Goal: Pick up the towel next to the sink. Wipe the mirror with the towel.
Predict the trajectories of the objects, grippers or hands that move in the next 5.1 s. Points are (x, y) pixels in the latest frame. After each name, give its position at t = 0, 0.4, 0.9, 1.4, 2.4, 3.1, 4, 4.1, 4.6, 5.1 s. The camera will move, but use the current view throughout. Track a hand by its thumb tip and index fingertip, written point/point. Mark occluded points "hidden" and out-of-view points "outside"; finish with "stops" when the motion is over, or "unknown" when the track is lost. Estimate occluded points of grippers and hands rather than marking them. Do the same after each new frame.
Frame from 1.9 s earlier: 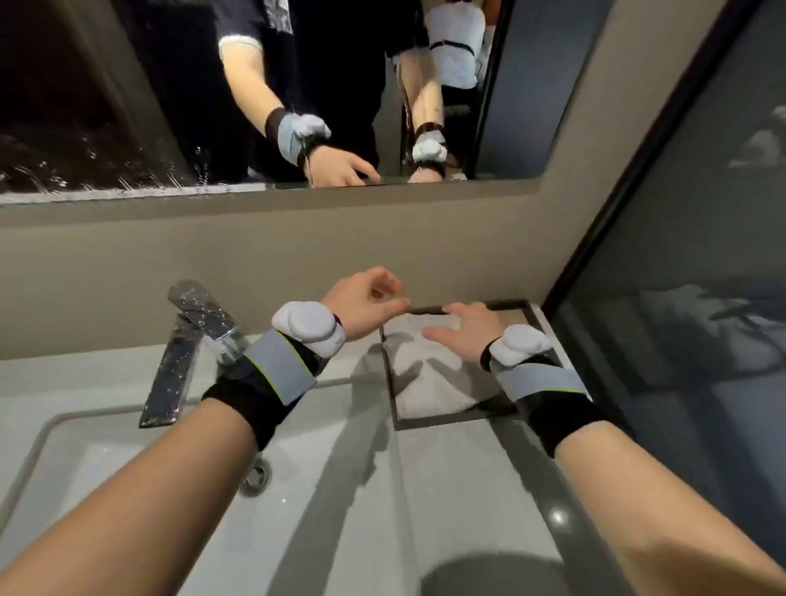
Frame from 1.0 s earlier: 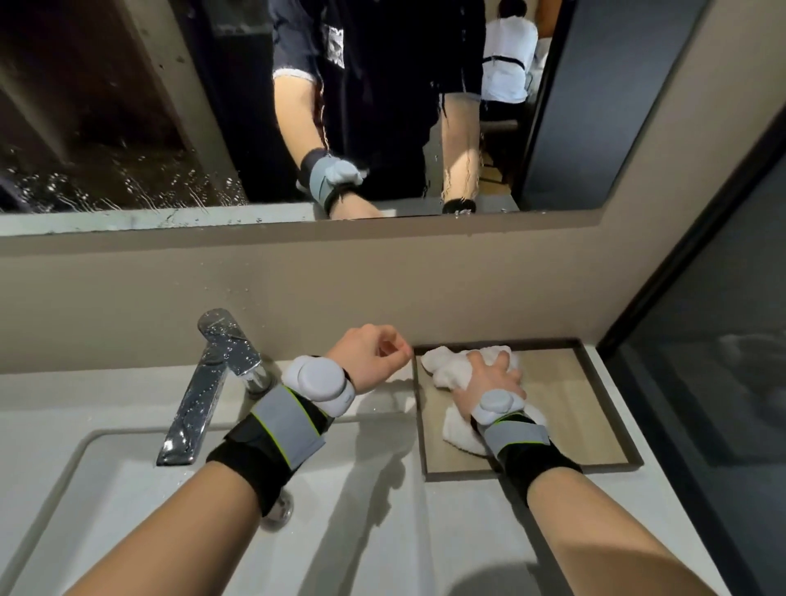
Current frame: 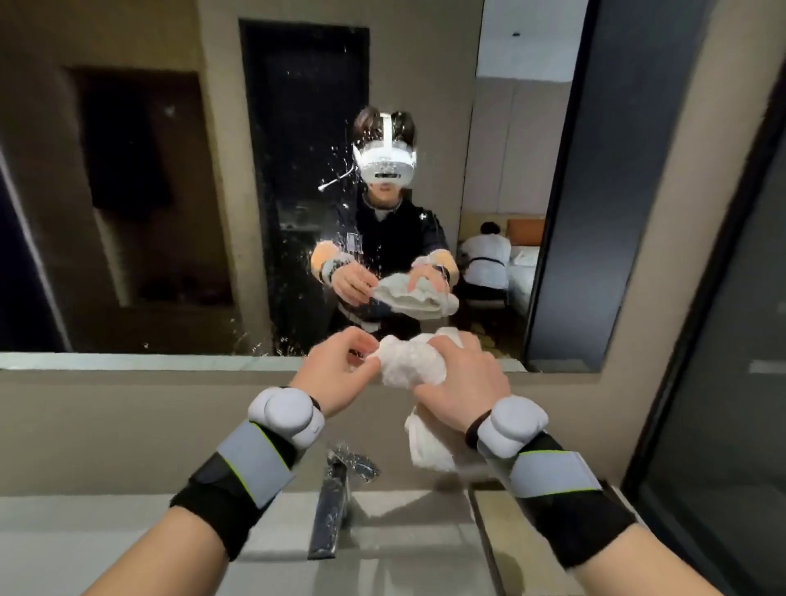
white towel: (432, 387) (303, 282) (302, 132) (351, 11) (245, 45) (344, 117) (257, 159) (254, 162) (312, 195) (367, 219)
left hand: (378, 357)/(378, 348) (254, 256)/(257, 244) (214, 167)/(212, 106) (244, 136)/(228, 71) (234, 133)/(210, 98) (235, 135)/(214, 63) (229, 119)/(219, 72) (229, 123)/(221, 75) (226, 170)/(213, 118) (210, 222)/(219, 162)
right hand: (417, 387)/(423, 343) (307, 285)/(317, 238) (325, 163)/(319, 107) (366, 43)/outside (247, 98)/(240, 17) (331, 150)/(351, 88) (250, 210)/(237, 149) (244, 212)/(229, 157) (325, 250)/(305, 196) (363, 260)/(364, 200)

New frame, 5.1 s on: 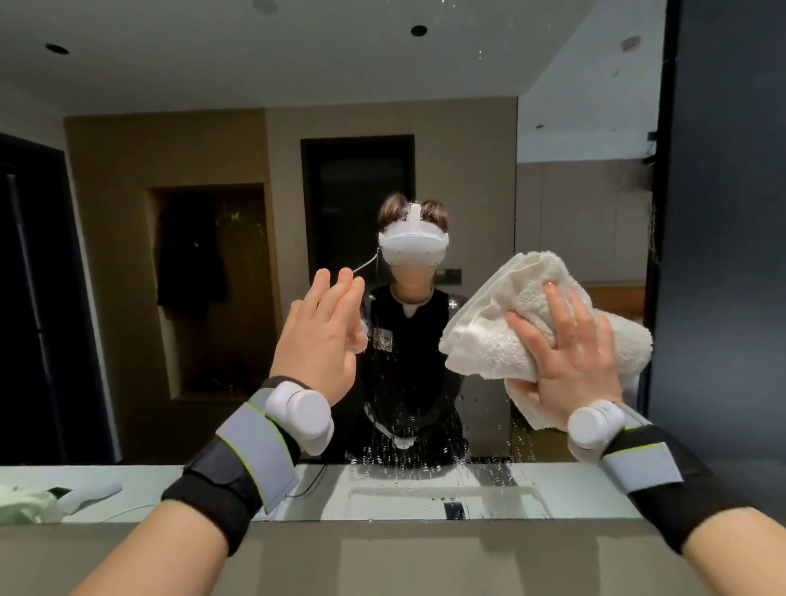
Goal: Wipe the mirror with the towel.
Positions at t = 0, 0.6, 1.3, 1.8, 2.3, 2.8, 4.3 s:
white towel: (540, 334) (439, 350) (400, 367) (447, 403) (495, 423) (415, 437) (489, 491)
left hand: (343, 345)/(357, 277) (371, 332)/(360, 270) (365, 335)/(358, 276) (369, 336)/(360, 280) (376, 334)/(362, 286) (369, 345)/(370, 291) (422, 341)/(382, 295)
right hand: (513, 376)/(518, 308) (423, 416)/(404, 340) (353, 431)/(328, 383) (449, 456)/(417, 409) (474, 481)/(461, 412) (368, 494)/(392, 409) (479, 515)/(448, 493)

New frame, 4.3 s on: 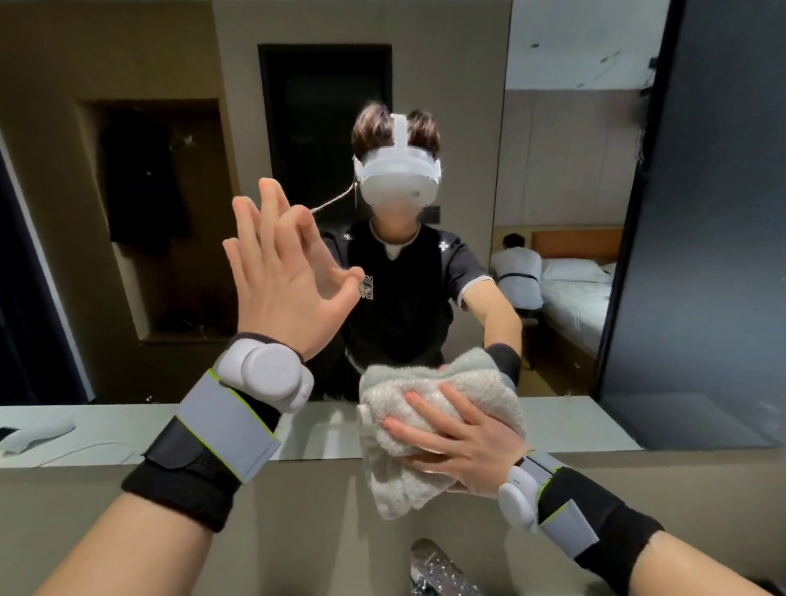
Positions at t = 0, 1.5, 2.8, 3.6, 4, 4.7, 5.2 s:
white towel: (432, 433) (626, 158) (547, 393) (591, 459) (667, 456) (612, 450) (521, 409)
left hand: (355, 272)/(307, 215) (448, 311)/(432, 228) (516, 348)/(526, 278) (514, 348)/(521, 287) (519, 351)/(519, 288) (524, 358)/(522, 286) (478, 414)/(470, 356)
right hand: (420, 456)/(388, 435) (585, 161)/(636, 101) (495, 392)/(538, 355) (577, 457)/(570, 456) (677, 463)/(639, 451) (592, 497)/(602, 424) (478, 454)/(522, 378)

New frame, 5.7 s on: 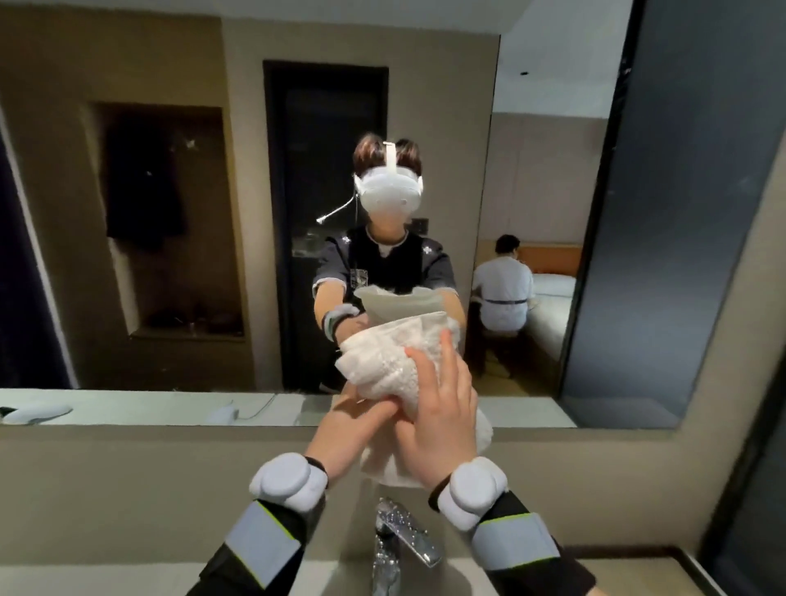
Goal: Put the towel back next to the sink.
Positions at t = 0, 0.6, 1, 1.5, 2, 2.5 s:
white towel: (408, 387) (448, 495) outside outside outside outside
left hand: (404, 403)/(387, 381) (453, 543)/(465, 536) (578, 594)/(582, 588) (654, 591)/(652, 583) (607, 569)/(578, 566) outside/(541, 572)
right hand: (400, 421)/(409, 351) (446, 550)/(451, 436) outside/(560, 517) (680, 579)/(667, 563) (646, 559)/(639, 573) (637, 585)/outside

